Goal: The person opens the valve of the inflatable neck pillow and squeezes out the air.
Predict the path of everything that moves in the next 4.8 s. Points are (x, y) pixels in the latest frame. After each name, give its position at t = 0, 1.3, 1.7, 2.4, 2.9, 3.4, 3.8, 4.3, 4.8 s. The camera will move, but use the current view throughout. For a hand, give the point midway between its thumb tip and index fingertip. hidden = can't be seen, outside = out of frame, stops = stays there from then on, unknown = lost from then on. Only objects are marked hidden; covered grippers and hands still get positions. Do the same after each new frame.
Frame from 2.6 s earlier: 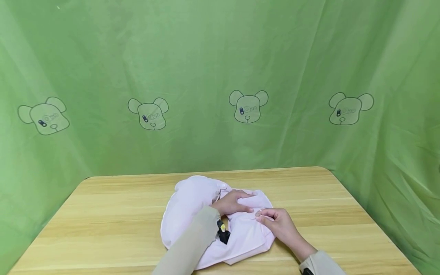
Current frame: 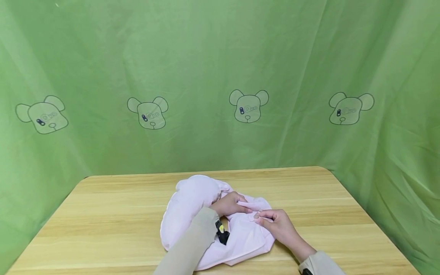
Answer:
left hand: (260, 211) (221, 186) (221, 192) (223, 200) (222, 204) (222, 203) (219, 207) (225, 221) (231, 229)

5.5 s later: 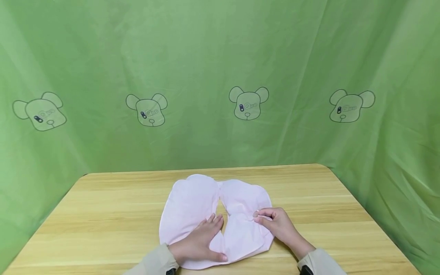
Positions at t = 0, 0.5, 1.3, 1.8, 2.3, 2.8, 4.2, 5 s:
left hand: (236, 235) (237, 235) (258, 208) (256, 204) (258, 208) (258, 210) (260, 212) (260, 213)

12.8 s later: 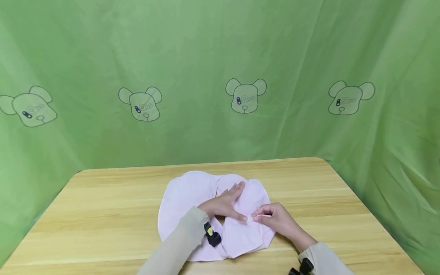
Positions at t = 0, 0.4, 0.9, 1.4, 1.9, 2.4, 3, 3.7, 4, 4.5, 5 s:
left hand: (255, 198) (259, 204) (261, 208) (262, 210) unknown
right hand: (264, 217) (264, 216) (264, 216) (264, 216) (264, 216) (264, 216) (264, 216) (267, 211) (270, 207) (277, 190) (275, 182)

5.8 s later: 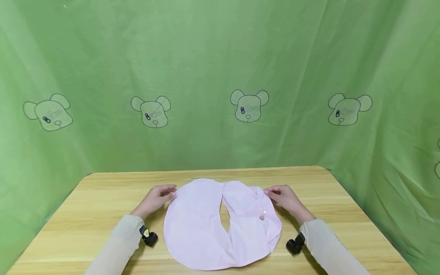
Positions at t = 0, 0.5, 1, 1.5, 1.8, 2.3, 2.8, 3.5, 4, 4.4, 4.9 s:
left hand: (188, 189) (188, 191) (187, 191) (184, 190) (184, 189) (184, 189) (183, 188) (183, 184) (191, 176) (194, 178) (191, 182)
right hand: (275, 191) (273, 192) (275, 191) (281, 189) (283, 190) (285, 190) (286, 189) (286, 182) (272, 179) (272, 183) (273, 186)

